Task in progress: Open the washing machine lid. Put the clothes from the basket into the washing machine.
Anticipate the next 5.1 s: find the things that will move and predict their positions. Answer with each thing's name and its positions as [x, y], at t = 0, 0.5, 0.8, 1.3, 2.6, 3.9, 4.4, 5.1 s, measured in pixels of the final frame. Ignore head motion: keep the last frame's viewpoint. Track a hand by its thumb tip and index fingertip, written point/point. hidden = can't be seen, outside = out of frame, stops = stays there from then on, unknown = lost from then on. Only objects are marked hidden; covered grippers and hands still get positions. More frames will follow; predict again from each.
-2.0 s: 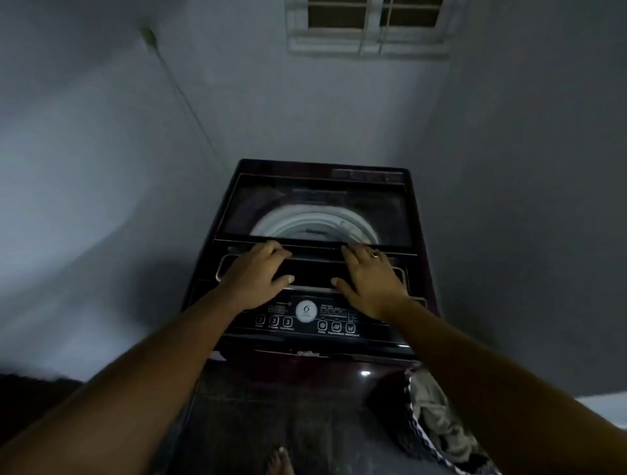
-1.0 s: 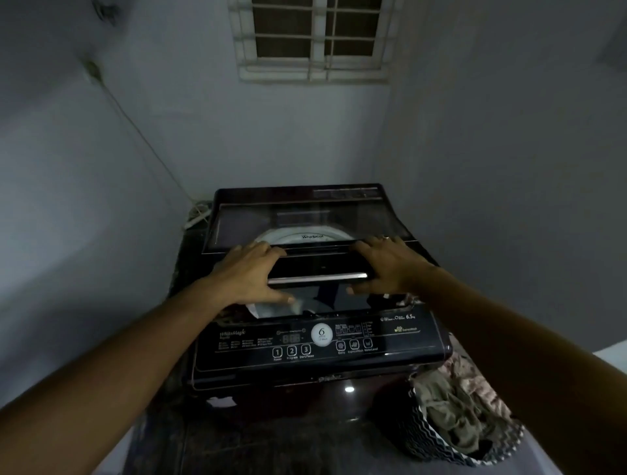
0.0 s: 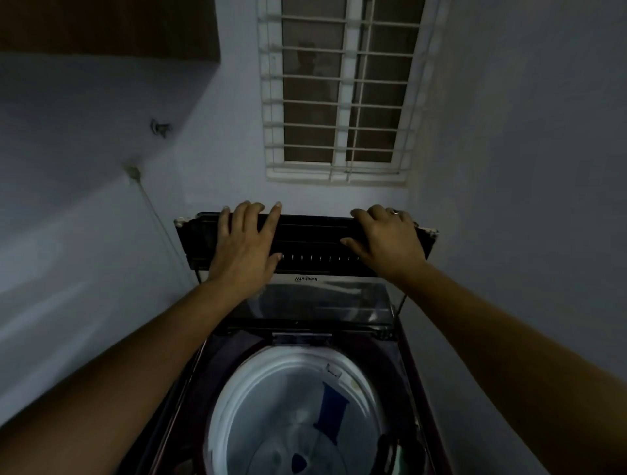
black and glass washing machine lid: [306, 272] [303, 259] stops
left hand: [279, 255]/[273, 205] [290, 232]/[280, 187] [295, 231]/[282, 187] [291, 241]/[278, 197] [332, 445]/[330, 386] outside outside outside
right hand: [346, 239]/[358, 216] [346, 237]/[354, 202] [345, 236]/[351, 201] [348, 243]/[351, 199] [407, 471]/[419, 411] outside outside outside

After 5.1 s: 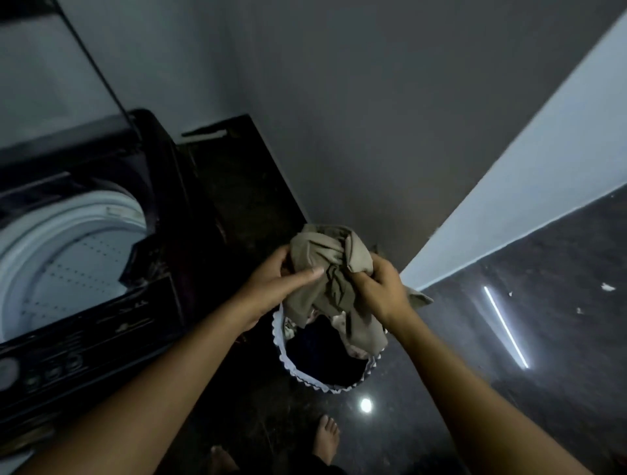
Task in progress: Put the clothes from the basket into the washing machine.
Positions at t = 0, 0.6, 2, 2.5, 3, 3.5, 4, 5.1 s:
olive-beige garment: [331, 279] [175, 140] [120, 276] [136, 272] [131, 283] stops
pink striped garment: [338, 323] [338, 323] [338, 323] [338, 323] [338, 323] [338, 323] [338, 323] [351, 296]
left hand: [322, 269]/[311, 248] [90, 101]/[126, 76] [71, 261]/[84, 245] [88, 271]/[93, 258] [37, 223]/[50, 212] [196, 175]/[204, 164] [327, 278]/[328, 273] [341, 305]/[334, 288]
right hand: [352, 270]/[345, 270] [145, 190]/[188, 80] [83, 263]/[93, 250] [115, 250]/[125, 247] [71, 211]/[74, 205] [244, 175]/[241, 169] [353, 285]/[350, 280] [366, 280]/[350, 275]

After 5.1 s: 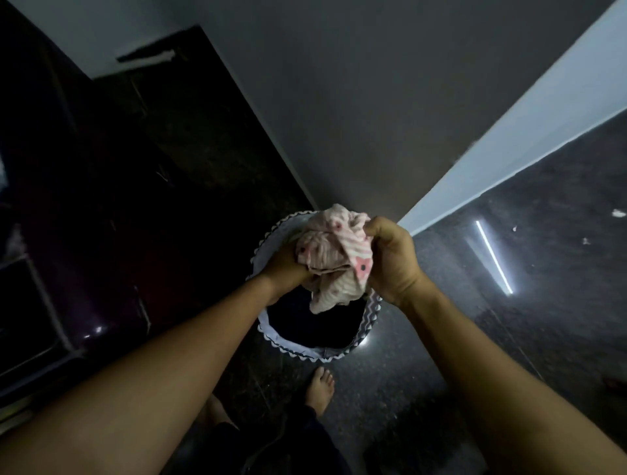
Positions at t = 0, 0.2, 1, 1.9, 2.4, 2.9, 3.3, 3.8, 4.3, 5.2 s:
pink striped garment: [336, 255] [351, 244] hidden hidden outside [10, 270] [50, 309] [50, 309] hidden hidden
dark navy garment: [312, 323] [312, 323] [312, 323] [312, 323] [312, 323] [312, 323] [312, 323] [312, 323] [312, 323] [322, 302]
left hand: [324, 264]/[316, 243] [331, 270]/[322, 231] unknown
right hand: [355, 235]/[333, 229] [381, 202]/[361, 211] [237, 180]/[316, 73] unknown

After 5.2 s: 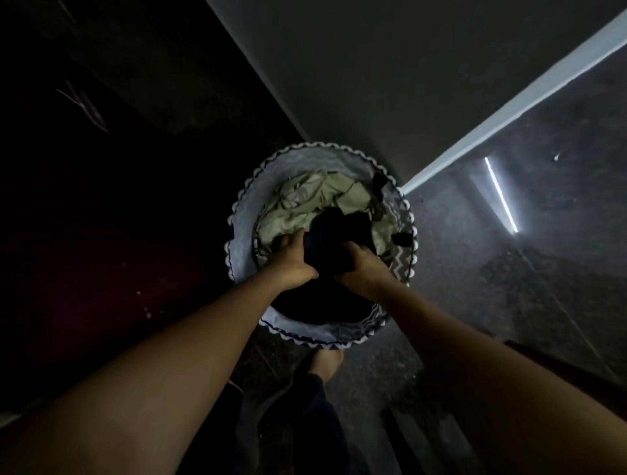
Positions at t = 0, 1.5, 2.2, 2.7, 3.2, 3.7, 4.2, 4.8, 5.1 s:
dark navy garment: [331, 264] [457, 294] hidden hidden hidden hidden hidden hidden outside
left hand: [316, 272]/[302, 227] [237, 264]/[268, 149] unknown

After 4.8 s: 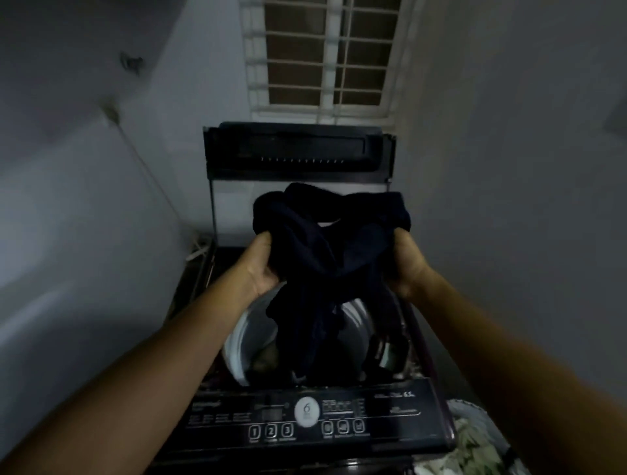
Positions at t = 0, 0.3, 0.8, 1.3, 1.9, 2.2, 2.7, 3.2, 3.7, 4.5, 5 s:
dark navy garment: [328, 250] [308, 314] [303, 338] [303, 344] stops
green and white floral sheet: [465, 452] [465, 452] [465, 452] [465, 452] [465, 452] [465, 452] [465, 452] [457, 470] [490, 467] outside outside
left hand: [284, 225]/[301, 231] [274, 289]/[283, 283] [271, 311]/[266, 315] [288, 305]/[286, 301] [457, 291]/[460, 290] [528, 368]/[529, 368] [468, 447]/[465, 448] outside/[425, 437] outside/[450, 425] outside/[559, 423] outside
right hand: [376, 230]/[356, 233] [344, 293]/[337, 285] [339, 319]/[343, 319] [329, 315]/[325, 314] [485, 315]/[476, 309] [559, 408]/[547, 403] outside outside/[454, 469] outside/[506, 474] outside outside

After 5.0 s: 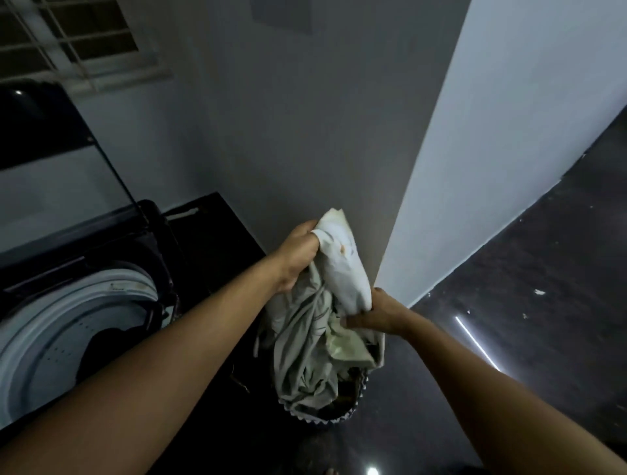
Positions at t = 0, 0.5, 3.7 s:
green and white floral sheet: [323, 313] [323, 273] [62, 343]
left hand: [331, 237]/[344, 229] [305, 256]/[297, 222] [24, 349]/[21, 342]
right hand: [342, 323]/[350, 290] [369, 192]/[359, 189] [104, 339]/[111, 321]

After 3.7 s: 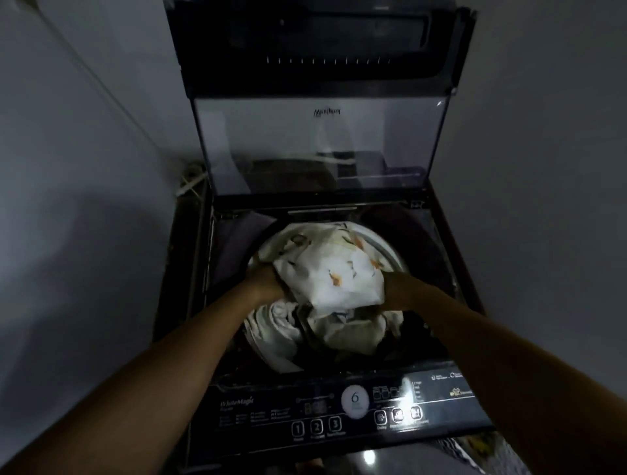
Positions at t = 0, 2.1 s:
green and white floral sheet: [326, 289] [334, 319]
left hand: [310, 285]/[287, 267] [323, 330]/[312, 309]
right hand: [369, 308]/[364, 286] [360, 315]/[348, 295]

